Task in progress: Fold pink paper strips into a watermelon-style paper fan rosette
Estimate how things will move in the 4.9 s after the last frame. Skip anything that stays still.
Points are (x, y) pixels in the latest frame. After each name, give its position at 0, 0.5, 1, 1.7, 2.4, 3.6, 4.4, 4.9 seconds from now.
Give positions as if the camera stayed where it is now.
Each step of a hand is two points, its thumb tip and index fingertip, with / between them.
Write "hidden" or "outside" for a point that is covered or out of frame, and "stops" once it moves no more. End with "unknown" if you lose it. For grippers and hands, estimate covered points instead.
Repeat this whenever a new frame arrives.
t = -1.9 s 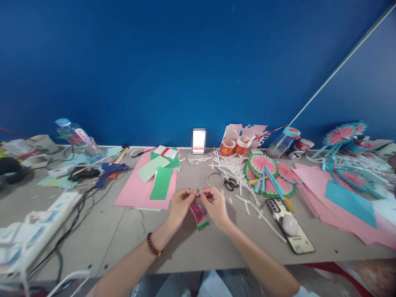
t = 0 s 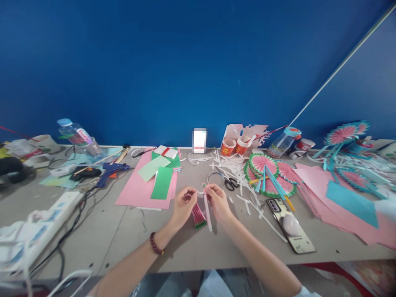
pleated pink paper with green edges: (208, 208) (222, 191) (220, 196) (218, 204) (217, 205) (215, 208) (215, 196) (211, 175)
pleated pink paper with green edges: (197, 212) (197, 212) (197, 212) (197, 212) (195, 209) (195, 204) (194, 182) (189, 169)
white tape backing strip: (206, 205) (205, 212) (178, 187) (164, 175) (164, 175) (164, 175) (164, 175) hidden
left hand: (198, 193)/(196, 196) (199, 214)/(196, 216) (170, 174)/(168, 178) (181, 186)/(187, 181) (184, 194)/(194, 194) (193, 186)/(188, 179) (197, 173)/(197, 165) (196, 157)/(193, 150)
right hand: (206, 187)/(207, 190) (230, 174)/(231, 176) unknown

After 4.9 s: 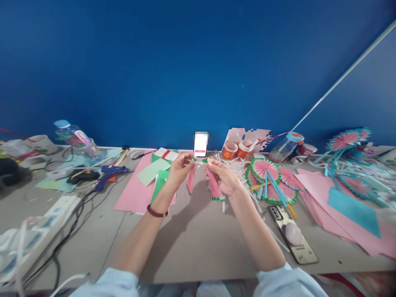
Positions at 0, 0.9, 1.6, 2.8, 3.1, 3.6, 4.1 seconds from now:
pleated pink paper with green edges: (191, 177) (199, 176) (200, 184) stops
left hand: (197, 162)/(195, 155) (201, 164)/(200, 161) (202, 166)/(200, 161) (201, 167)/(200, 161) (201, 168)/(200, 161) (202, 169)/(202, 163) (204, 171)/(202, 164)

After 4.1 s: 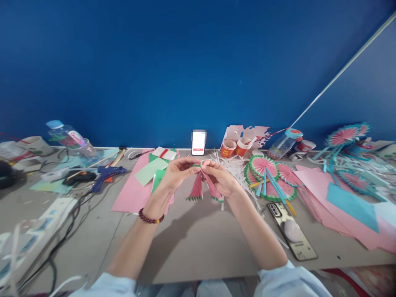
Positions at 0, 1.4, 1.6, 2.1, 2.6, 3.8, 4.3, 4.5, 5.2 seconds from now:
left hand: (202, 170)/(199, 163) (205, 171)/(201, 158) (204, 171)/(200, 162) (202, 167)/(200, 160) (202, 166)/(199, 160) (198, 164)/(197, 158) (203, 168)/(203, 162) (202, 168)/(201, 164) (195, 162)/(195, 161)

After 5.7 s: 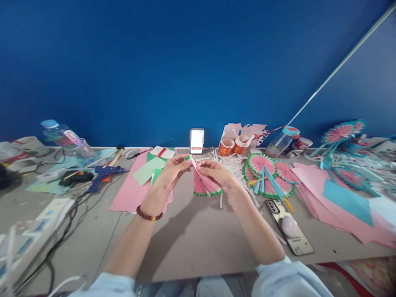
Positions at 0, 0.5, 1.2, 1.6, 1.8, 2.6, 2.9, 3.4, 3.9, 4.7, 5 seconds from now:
pleated pink paper with green edges: (209, 181) (209, 181) (205, 177) (203, 176) (202, 176) (201, 173) (199, 171) (196, 168) (190, 164) stops
pleated pink paper with green edges: (198, 181) (200, 181) (195, 176) (194, 175) (193, 174) (194, 169) (192, 167) (191, 165) (186, 160) (186, 159) (185, 157)
left hand: (193, 161)/(192, 157) (199, 167)/(198, 159) (195, 162)/(191, 162) (192, 159)/(190, 158) (192, 159)/(190, 158) (197, 169)/(193, 166) (196, 164)/(192, 162) (192, 160)/(187, 160) (187, 155)/(183, 157) (188, 155)/(186, 156) (188, 155)/(187, 156)
right hand: (197, 169)/(198, 168) (199, 169)/(198, 169) (200, 169)/(199, 166) (198, 169)/(196, 167) (196, 170)/(194, 168) (196, 168)/(197, 168) (198, 169)/(197, 166) (200, 170)/(198, 167) (198, 170)/(197, 168) (195, 173)/(192, 175) (194, 173)/(193, 176)

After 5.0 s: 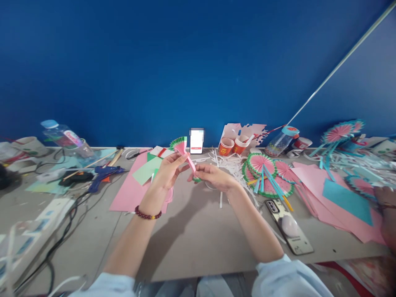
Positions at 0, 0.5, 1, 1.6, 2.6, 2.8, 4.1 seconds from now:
pleated pink paper with green edges: (189, 161) (188, 153) (183, 152) (175, 147) (182, 154) (187, 155) (198, 176)
pleated pink paper with green edges: (185, 157) (184, 151) (181, 152) (171, 149) (181, 153) (185, 154) (195, 179)
left hand: (188, 155)/(187, 156) (194, 161)/(192, 161) (193, 159)/(194, 160) (189, 159)/(187, 159) (190, 158)/(187, 158) (193, 159)/(191, 163) (208, 171)/(208, 174)
right hand: (194, 173)/(192, 176) (193, 170)/(191, 171) (193, 169)/(188, 169) (189, 174)/(191, 162) (192, 170)/(189, 163) (192, 168)/(192, 171) (207, 161)/(208, 160)

